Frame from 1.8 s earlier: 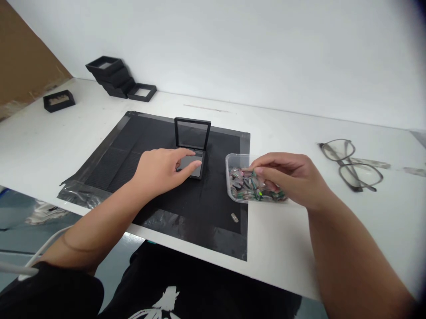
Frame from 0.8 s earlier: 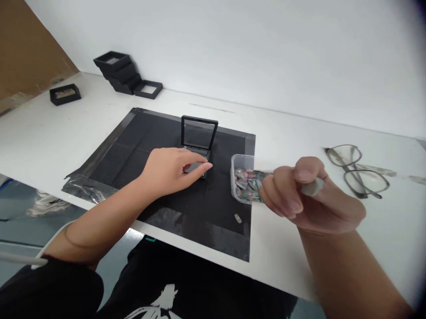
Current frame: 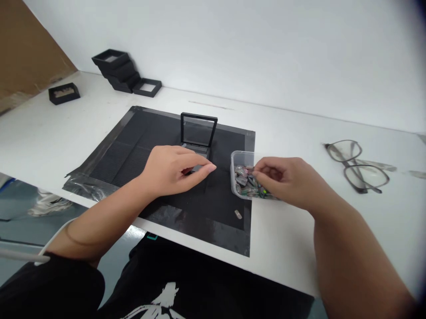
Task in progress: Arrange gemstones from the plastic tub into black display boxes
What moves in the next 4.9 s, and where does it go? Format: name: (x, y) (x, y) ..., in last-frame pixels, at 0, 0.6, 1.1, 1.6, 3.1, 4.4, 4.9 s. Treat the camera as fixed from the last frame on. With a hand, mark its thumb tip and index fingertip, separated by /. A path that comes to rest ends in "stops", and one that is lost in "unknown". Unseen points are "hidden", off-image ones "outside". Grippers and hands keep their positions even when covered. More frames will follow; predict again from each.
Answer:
pale silvery oval gemstone: hidden hidden hidden hidden (277, 177) (227, 185) (235, 204)
left hand: (211, 167)/(207, 167) (221, 200)/(237, 189) (221, 203)/(239, 189) (220, 202)/(240, 188) (225, 199)/(236, 181) (221, 196)/(228, 199) (219, 222)/(217, 226)
right hand: (254, 172)/(259, 180) (238, 175)/(233, 172) (244, 176)/(243, 178) (243, 186)/(246, 187) (273, 177)/(275, 173) (239, 200)/(234, 187) (225, 216)/(224, 185)

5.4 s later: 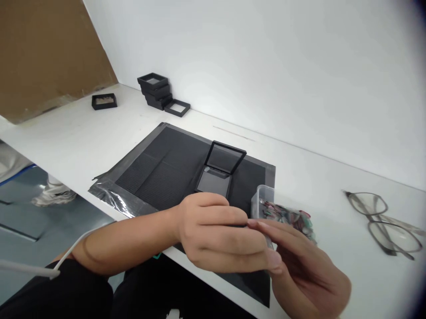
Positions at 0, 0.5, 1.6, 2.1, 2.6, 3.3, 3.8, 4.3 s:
pale silvery oval gemstone: (271, 245) (262, 224) (217, 177) (214, 175) (215, 173) stops
left hand: (265, 256)/(263, 263) (252, 237)/(262, 239) (209, 167)/(196, 175) (208, 167)/(201, 172) (208, 174)/(208, 164) (211, 178)/(203, 174) (215, 177)/(191, 186) (242, 226)/(254, 220)
right hand: (257, 251)/(264, 225) (256, 232)/(258, 211) (215, 180)/(217, 173) (221, 183)/(216, 173) (224, 186)/(215, 175) (224, 184)/(217, 174) (225, 185)/(215, 175) (287, 198)/(284, 181)

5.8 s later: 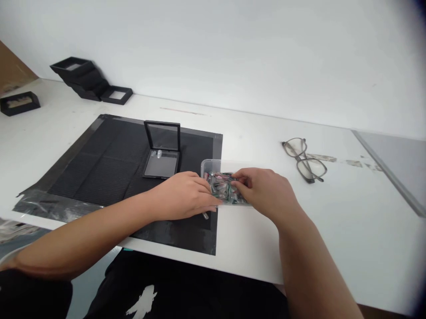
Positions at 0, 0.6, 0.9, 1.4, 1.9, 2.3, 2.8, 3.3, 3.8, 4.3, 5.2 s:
pale blue-gray oval gemstone: hidden (244, 174) (254, 184) (223, 209) (176, 176) (164, 161) (166, 164) (164, 161) (162, 158) hidden hidden
left hand: (217, 210)/(219, 205) (215, 212)/(216, 206) (220, 223)/(217, 206) (223, 216)/(235, 197) (175, 186)/(185, 167) (162, 167)/(166, 156) (164, 168)/(167, 159) (167, 180)/(167, 168) (174, 202)/(174, 165) (175, 191)/(174, 156) (173, 192)/(173, 161)
right hand: (238, 181)/(233, 181) (237, 180)/(242, 179) (251, 189)/(252, 190) (222, 212)/(225, 216) (247, 187)/(235, 189) (235, 191)/(225, 190) (228, 193)/(222, 191) (229, 194)/(223, 189) (227, 198)/(219, 192) (232, 204)/(222, 199) (232, 200)/(224, 190)

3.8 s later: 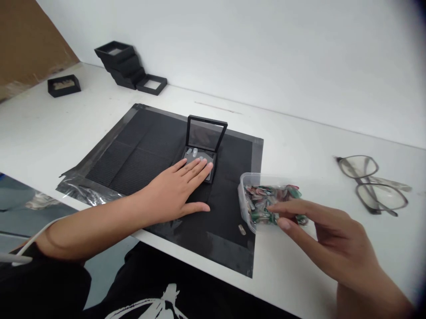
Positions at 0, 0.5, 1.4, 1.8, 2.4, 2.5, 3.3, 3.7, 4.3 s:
left hand: (210, 210)/(210, 167) (212, 197)/(211, 157) (208, 198)/(209, 162) (209, 200)/(210, 162) (239, 265)/(261, 203) (256, 268)/(264, 213) (265, 248)/(259, 215) (275, 241)/(288, 205) (283, 240)/(266, 231)
right hand: (278, 218)/(271, 210) (290, 229)/(283, 223) (286, 222)/(279, 210) (286, 214)/(279, 206) (307, 195)/(309, 217) (296, 198)/(294, 214) (280, 208)/(278, 207) (279, 213)/(279, 214) (267, 226)/(270, 216)

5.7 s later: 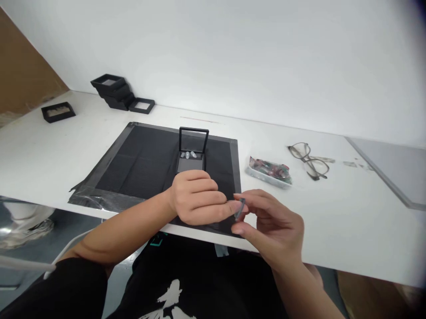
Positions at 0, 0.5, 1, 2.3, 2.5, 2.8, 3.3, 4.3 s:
teal oval gemstone: (240, 209) (213, 173) (201, 157) (197, 156) stops
left hand: (236, 209)/(229, 211) (196, 179)/(200, 173) (180, 159)/(185, 150) (181, 167)/(185, 159) (181, 168)/(184, 153) (181, 164)/(182, 157) (178, 153)/(177, 157) (180, 157)/(178, 161)
right hand: (228, 218)/(235, 196) (226, 175)/(227, 156) (201, 161)/(201, 155) (199, 159)/(199, 158) (200, 160)/(199, 159) stops

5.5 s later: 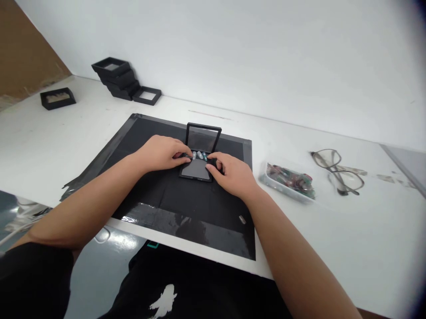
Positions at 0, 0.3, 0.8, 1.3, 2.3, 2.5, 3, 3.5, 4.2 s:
left hand: (188, 160)/(189, 156) (185, 155)/(188, 156) (187, 156)/(190, 154) (185, 155)/(184, 148) (188, 154)/(187, 150) (188, 156)/(188, 151) (188, 158)/(187, 155) (187, 154)/(190, 149) (188, 154)/(185, 150)

